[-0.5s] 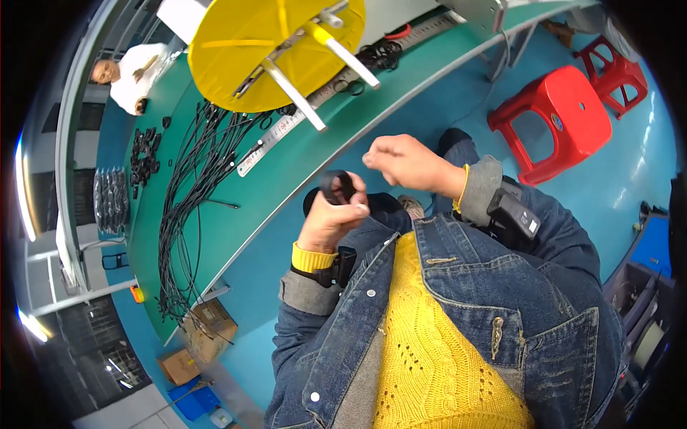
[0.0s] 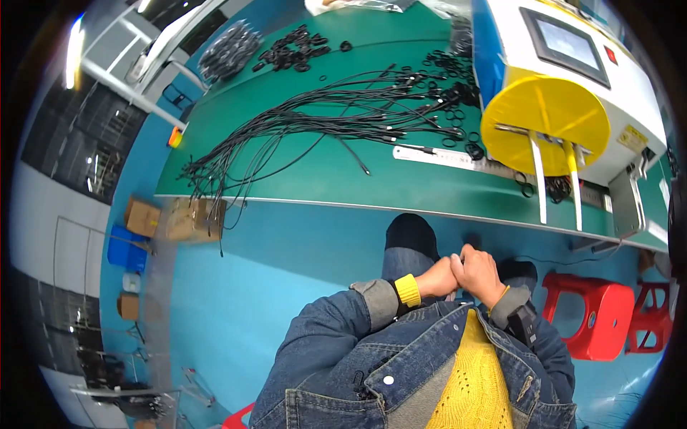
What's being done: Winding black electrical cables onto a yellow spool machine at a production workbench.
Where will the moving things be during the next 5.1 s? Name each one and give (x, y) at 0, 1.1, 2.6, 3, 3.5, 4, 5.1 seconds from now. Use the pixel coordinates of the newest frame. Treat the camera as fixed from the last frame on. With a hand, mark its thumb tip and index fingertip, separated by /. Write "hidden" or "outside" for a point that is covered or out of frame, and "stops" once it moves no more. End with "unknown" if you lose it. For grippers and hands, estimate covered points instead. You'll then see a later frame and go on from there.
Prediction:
long black cable: hidden hidden (342, 241) (455, 226) (561, 192) (535, 138) (541, 161)
left hand: (466, 276)/(461, 273) (251, 134)/(237, 136) (310, 225)/(317, 211) (418, 245)/(427, 249) (525, 184)/(529, 177) (503, 145)/(502, 140) (513, 176)/(519, 161)
right hand: (454, 257)/(466, 256) (504, 295)/(503, 304) (333, 268)/(325, 260) (442, 288)/(433, 270) (579, 220)/(592, 209) (562, 168)/(565, 170) unknown

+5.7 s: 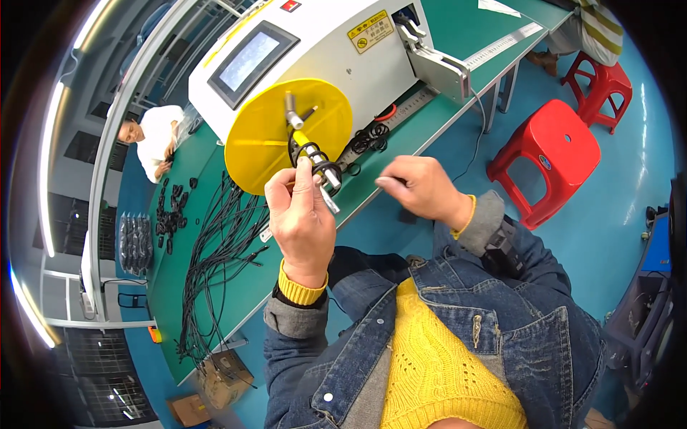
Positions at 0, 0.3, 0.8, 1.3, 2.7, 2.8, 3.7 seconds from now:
long black cable: (315, 163) (319, 166) (315, 170) (317, 175) (324, 166) (323, 168) (343, 169)
left hand: (316, 179)/(305, 159) (319, 184)/(312, 165) (356, 212)/(350, 212) (304, 202)/(299, 198) (332, 183)/(289, 150) (331, 185)/(286, 154) (345, 186)/(325, 183)
right hand: (382, 185)/(387, 178) (345, 187)/(350, 181) (353, 199)/(353, 204) (343, 198)/(343, 210) (361, 170)/(360, 148) (357, 166)/(348, 126) (350, 181)/(340, 149)

